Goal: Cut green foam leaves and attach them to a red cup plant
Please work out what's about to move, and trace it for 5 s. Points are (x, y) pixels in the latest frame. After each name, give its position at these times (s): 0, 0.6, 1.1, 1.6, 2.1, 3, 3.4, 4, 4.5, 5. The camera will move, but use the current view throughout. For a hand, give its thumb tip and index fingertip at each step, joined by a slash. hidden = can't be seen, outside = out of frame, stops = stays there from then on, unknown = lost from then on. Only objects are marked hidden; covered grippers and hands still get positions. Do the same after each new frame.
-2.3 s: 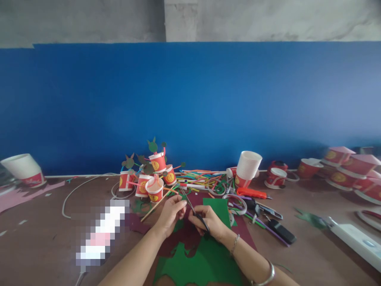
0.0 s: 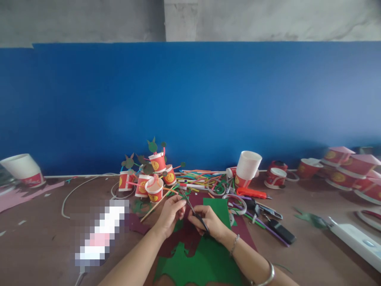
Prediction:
black-handled scissors: (195, 213) (195, 213) (195, 212) (195, 213) (195, 213) (195, 213) (195, 213) (194, 212) (195, 213) (203, 201)
small green foam piece: (183, 197) (183, 197) (183, 197) (183, 198) (183, 198) (183, 198) (183, 198) (181, 198) (181, 198) (190, 201)
left hand: (187, 201)/(182, 206) (188, 202)/(182, 206) (188, 202)/(183, 206) (188, 202)/(182, 206) (188, 203)/(182, 207) (188, 202)/(182, 206) (188, 204)/(181, 206) (187, 202)/(181, 206) (187, 202)/(180, 206) (195, 212)/(191, 216)
right hand: (187, 219)/(190, 222) (186, 219)/(191, 222) (187, 219)/(191, 222) (187, 220)/(192, 222) (187, 219)/(189, 220) (187, 220)/(191, 222) (186, 220)/(191, 222) (187, 219)/(189, 221) (187, 220)/(191, 223) (196, 202)/(196, 206)

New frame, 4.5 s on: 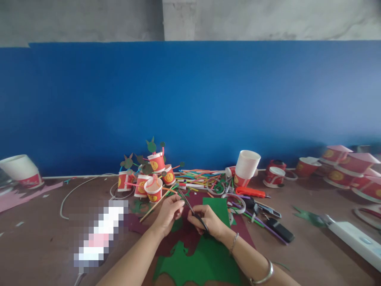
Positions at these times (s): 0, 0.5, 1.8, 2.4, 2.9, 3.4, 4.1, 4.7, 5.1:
black-handled scissors: (194, 213) (202, 201) (199, 206) (198, 206) (203, 198) (207, 200) (196, 210) stops
small green foam piece: (180, 198) (189, 201) hidden (176, 225) (193, 206) (192, 202) (180, 191) (184, 194) (184, 194)
left hand: (186, 202)/(180, 206) (194, 212)/(191, 216) unknown
right hand: (186, 219)/(190, 223) (195, 202)/(196, 206) (191, 206)/(192, 210) (190, 206)/(191, 210) (197, 199)/(195, 203) (198, 201)/(200, 198) (187, 215)/(188, 213) (188, 213)/(190, 215) (187, 214)/(191, 216)

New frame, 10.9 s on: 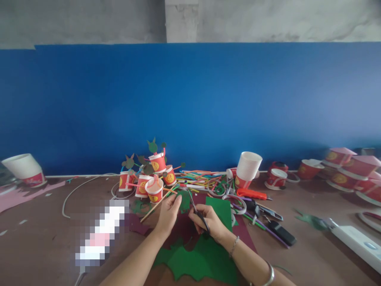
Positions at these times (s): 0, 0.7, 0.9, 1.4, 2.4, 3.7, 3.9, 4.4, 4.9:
left hand: (182, 196)/(180, 206) (182, 196)/(180, 205) (182, 196)/(182, 204) (183, 197)/(183, 205) (181, 196)/(182, 200) stops
right hand: (187, 215)/(191, 220) (188, 214)/(190, 220) (188, 214)/(191, 211) (188, 215)/(189, 201) (188, 217)/(188, 207) (187, 218)/(188, 210) stops

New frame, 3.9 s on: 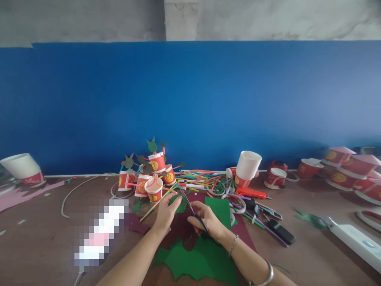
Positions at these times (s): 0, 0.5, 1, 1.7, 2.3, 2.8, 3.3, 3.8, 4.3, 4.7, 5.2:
black-handled scissors: (194, 213) (194, 213) (194, 213) (194, 213) (194, 213) (198, 209) (200, 207) (197, 209) stops
small green foam piece: (180, 203) (180, 204) (180, 205) (180, 205) (179, 206) (188, 204) (190, 200) (184, 197) stops
left hand: (182, 197)/(181, 199) (182, 197)/(181, 199) (183, 198)/(182, 198) (182, 199)/(180, 198) (183, 200)/(182, 200) (190, 206)/(185, 206) (191, 204)/(188, 207) (185, 199)/(183, 202) stops
right hand: (187, 218)/(188, 209) (187, 217)/(188, 209) (187, 218)/(188, 210) (187, 220)/(187, 212) (187, 219)/(188, 211) (189, 213)/(194, 215) (191, 208)/(195, 212) (188, 213)/(190, 214) (189, 212)/(191, 215) (188, 213)/(191, 215) (188, 213)/(193, 217)

